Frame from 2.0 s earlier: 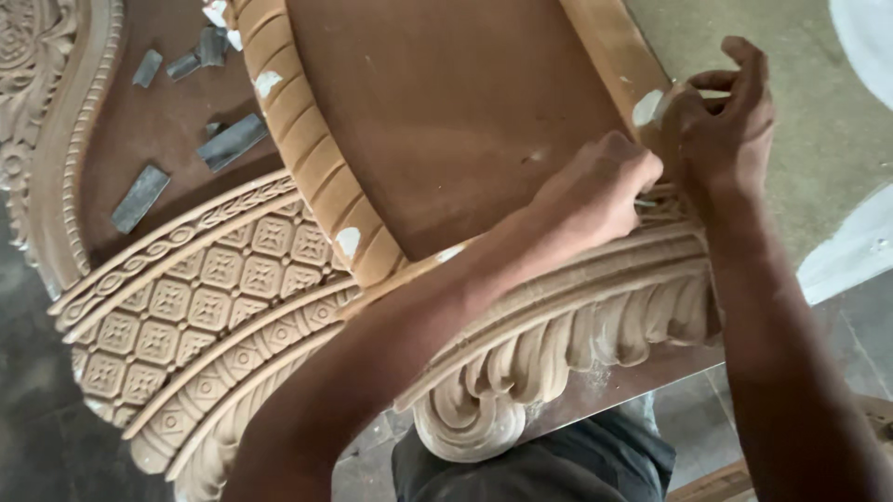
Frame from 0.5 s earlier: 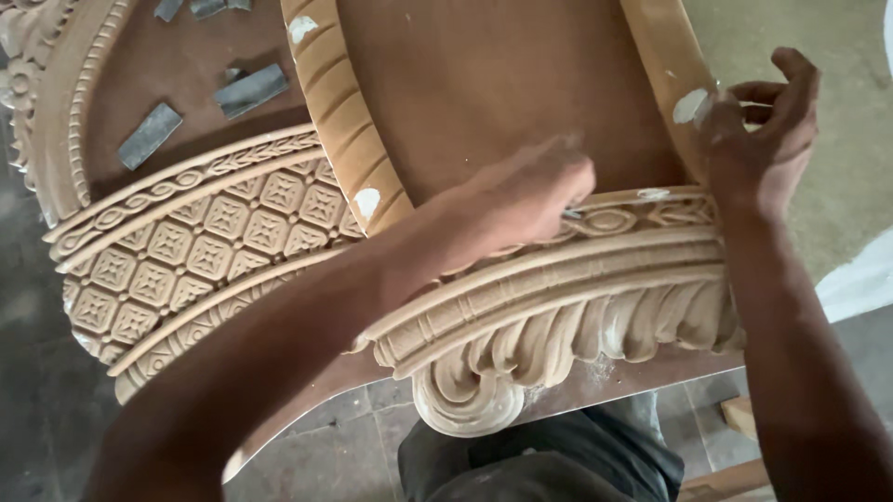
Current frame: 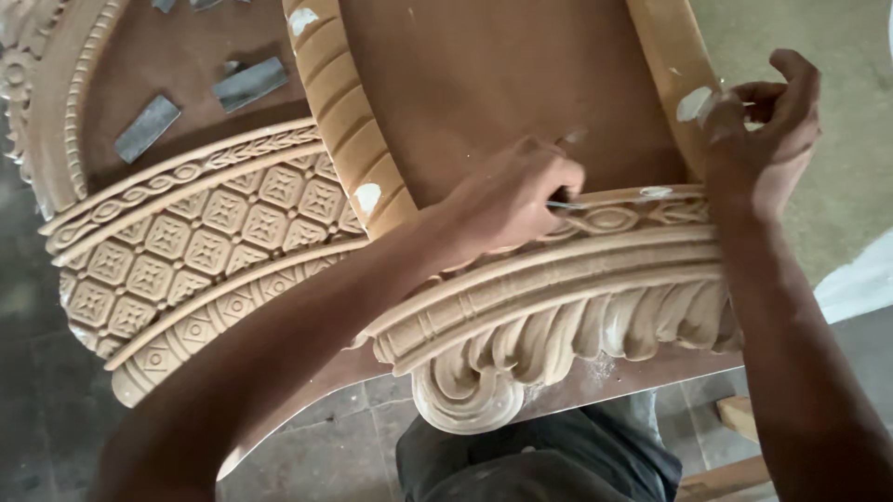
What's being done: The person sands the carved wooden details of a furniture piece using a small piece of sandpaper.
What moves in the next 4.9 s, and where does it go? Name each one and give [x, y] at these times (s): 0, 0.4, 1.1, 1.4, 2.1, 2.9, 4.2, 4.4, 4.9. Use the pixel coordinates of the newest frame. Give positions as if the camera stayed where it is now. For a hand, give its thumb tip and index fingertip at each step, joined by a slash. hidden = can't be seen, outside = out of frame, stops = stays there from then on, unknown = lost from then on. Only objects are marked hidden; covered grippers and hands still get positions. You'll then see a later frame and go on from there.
small folded gray sandpaper piece: [561, 204] [537, 205] [528, 201] [524, 206] [551, 213] [493, 222] [510, 220] [461, 235] [424, 246]
left hand: [576, 214]/[572, 207] [554, 212]/[552, 203] [537, 212]/[541, 202] [529, 210]/[534, 209] [544, 220]/[549, 211] [499, 230]/[499, 225] [501, 231]/[506, 223] [474, 241]/[467, 231] [448, 246]/[439, 242]
right hand: [736, 113]/[769, 64] [740, 118]/[795, 53] [628, 126]/[630, 95] [605, 99]/[610, 81] [581, 99]/[594, 48] [571, 103]/[591, 43] [586, 108]/[593, 58] stops

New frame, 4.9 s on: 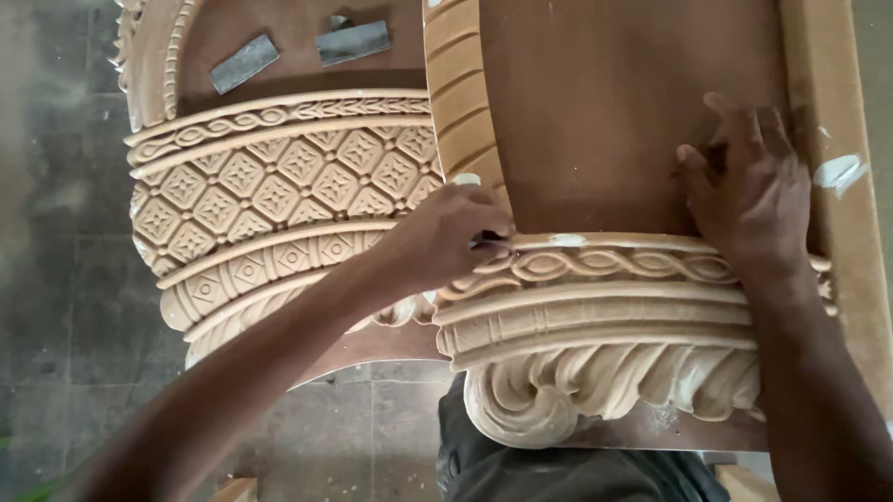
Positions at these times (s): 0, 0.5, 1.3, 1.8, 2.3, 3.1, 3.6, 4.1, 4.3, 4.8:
small folded gray sandpaper piece: [491, 243] [510, 247] [472, 250] [448, 252] [445, 253] [429, 267] [443, 268] [342, 233] [419, 261] [455, 239]
left hand: [516, 249]/[508, 243] [527, 248]/[525, 240] [497, 255]/[491, 242] [482, 247]/[475, 242] [472, 259]/[466, 243] [449, 270]/[441, 258] [453, 265]/[445, 257] [355, 222]/[352, 211] [412, 228]/[401, 231] [417, 303]/[411, 284]
right hand: [683, 153]/[715, 98] [695, 145]/[726, 99] [698, 145]/[726, 93] [687, 152]/[720, 95] [682, 157]/[710, 102] [681, 152]/[706, 89] [676, 150]/[701, 104] [588, 191]/[583, 170] [443, 307]/[441, 252] [463, 241]/[447, 219]

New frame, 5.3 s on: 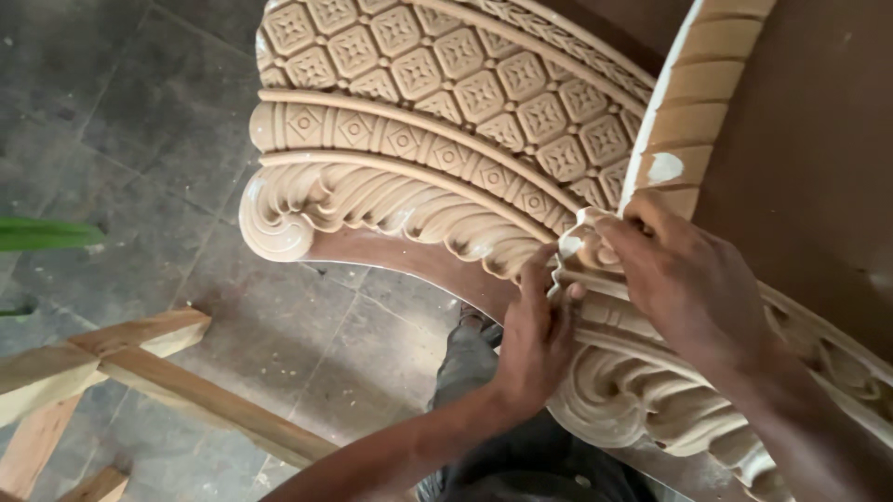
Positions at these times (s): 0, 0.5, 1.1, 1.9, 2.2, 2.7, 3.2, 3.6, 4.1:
small folded gray sandpaper piece: [603, 244] [576, 268] [559, 264] [836, 415] [856, 385] [860, 377] [793, 359] stops
left hand: [574, 282]/[554, 243] [577, 282]/[555, 241] [564, 293]/[547, 247] [621, 363]/[646, 313] [675, 315]/[691, 282] [711, 278]/[730, 260] [716, 275]/[735, 256] [708, 276]/[728, 256] [701, 278]/[733, 252]
right hand: [617, 253]/[600, 219] [605, 284]/[593, 256] [581, 284]/[562, 260] [867, 448]/[874, 440] outside [856, 410]/[886, 388] [830, 402]/[793, 352] [828, 435]/[770, 371] [810, 400]/[785, 368]

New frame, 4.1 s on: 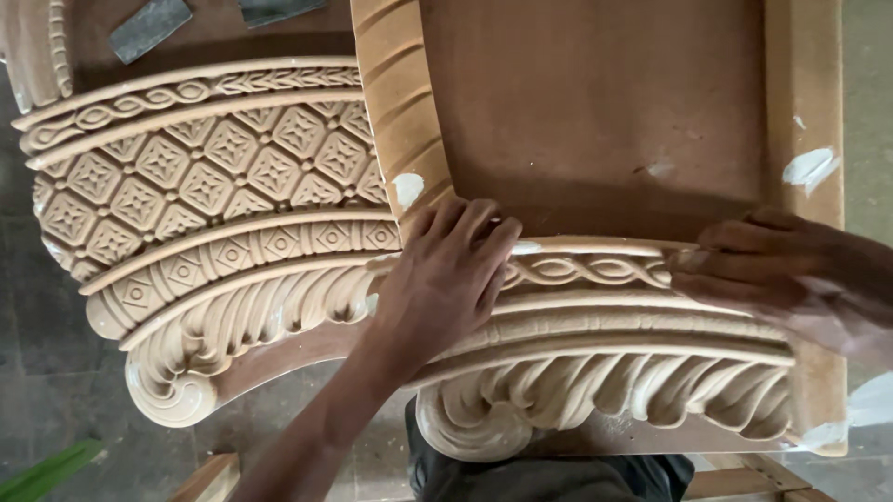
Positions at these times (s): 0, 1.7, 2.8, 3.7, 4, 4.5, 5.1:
small folded gray sandpaper piece: [670, 261] [620, 262] [565, 262] [585, 265] [599, 267] [526, 280] [491, 280]
left hand: [502, 265]/[510, 230] [509, 263]/[520, 221] [499, 249]/[508, 214] [483, 233]/[492, 209] [467, 232]/[474, 207] [455, 228]/[461, 209] [438, 221]/[450, 203]
right hand: [711, 286]/[665, 274] [696, 232]/[642, 236] [586, 266]/[579, 256] [630, 284]/[583, 275] [636, 289]/[601, 283] [531, 281]/[524, 267] [535, 287]/[497, 285]

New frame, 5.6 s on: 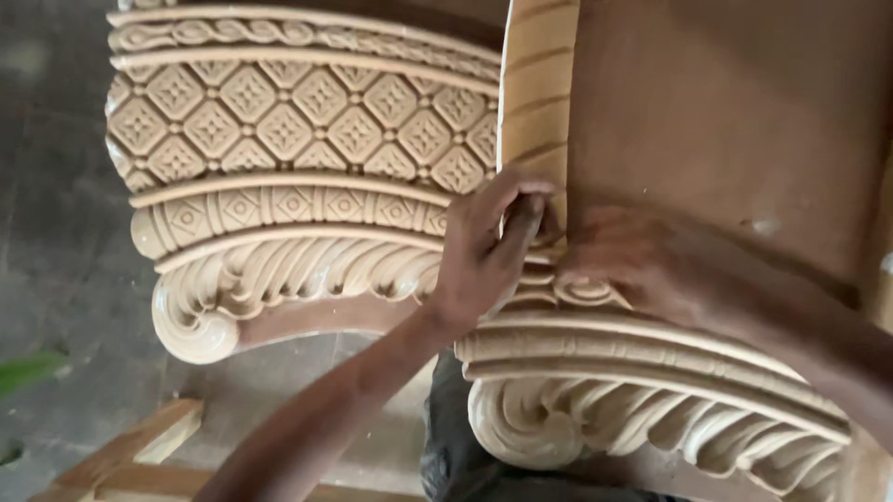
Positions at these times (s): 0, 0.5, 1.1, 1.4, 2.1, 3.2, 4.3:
small folded gray sandpaper piece: [568, 277] [573, 277] [579, 290] [593, 296] [631, 313] [639, 214] [601, 269]
left hand: [531, 198]/[556, 184] [528, 197]/[551, 185] [534, 199]/[553, 187] [537, 204]/[560, 188] [620, 388]/[619, 402] [675, 254]/[662, 197] [626, 291]/[637, 263]
right hand: [588, 286]/[557, 285] [591, 331]/[578, 315] [598, 299]/[576, 294] [643, 338]/[617, 321] [594, 312]/[626, 290] [626, 267]/[692, 191] [740, 157]/[833, 110]

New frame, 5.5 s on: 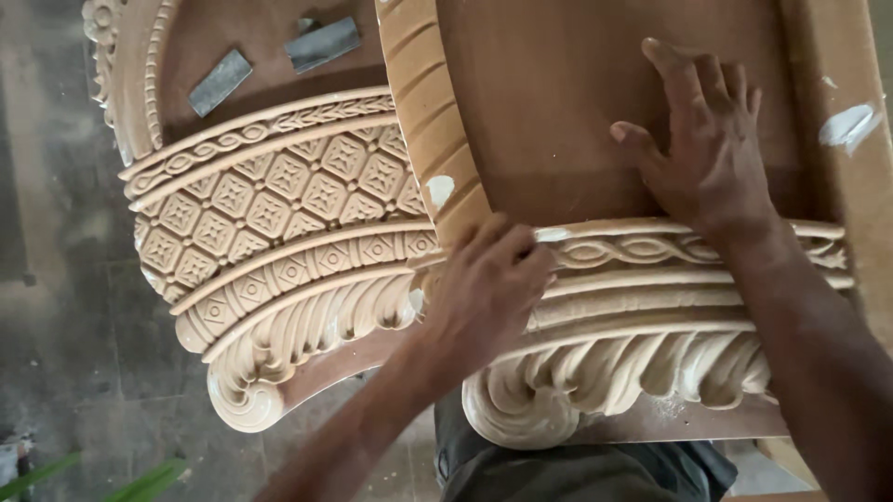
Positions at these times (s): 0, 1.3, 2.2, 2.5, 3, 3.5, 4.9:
left hand: [544, 275]/[545, 260] [569, 276]/[565, 260] [599, 269]/[597, 252] [611, 270]/[606, 249] [602, 268]/[592, 253] [605, 260]/[611, 254] [618, 274]/[625, 259]

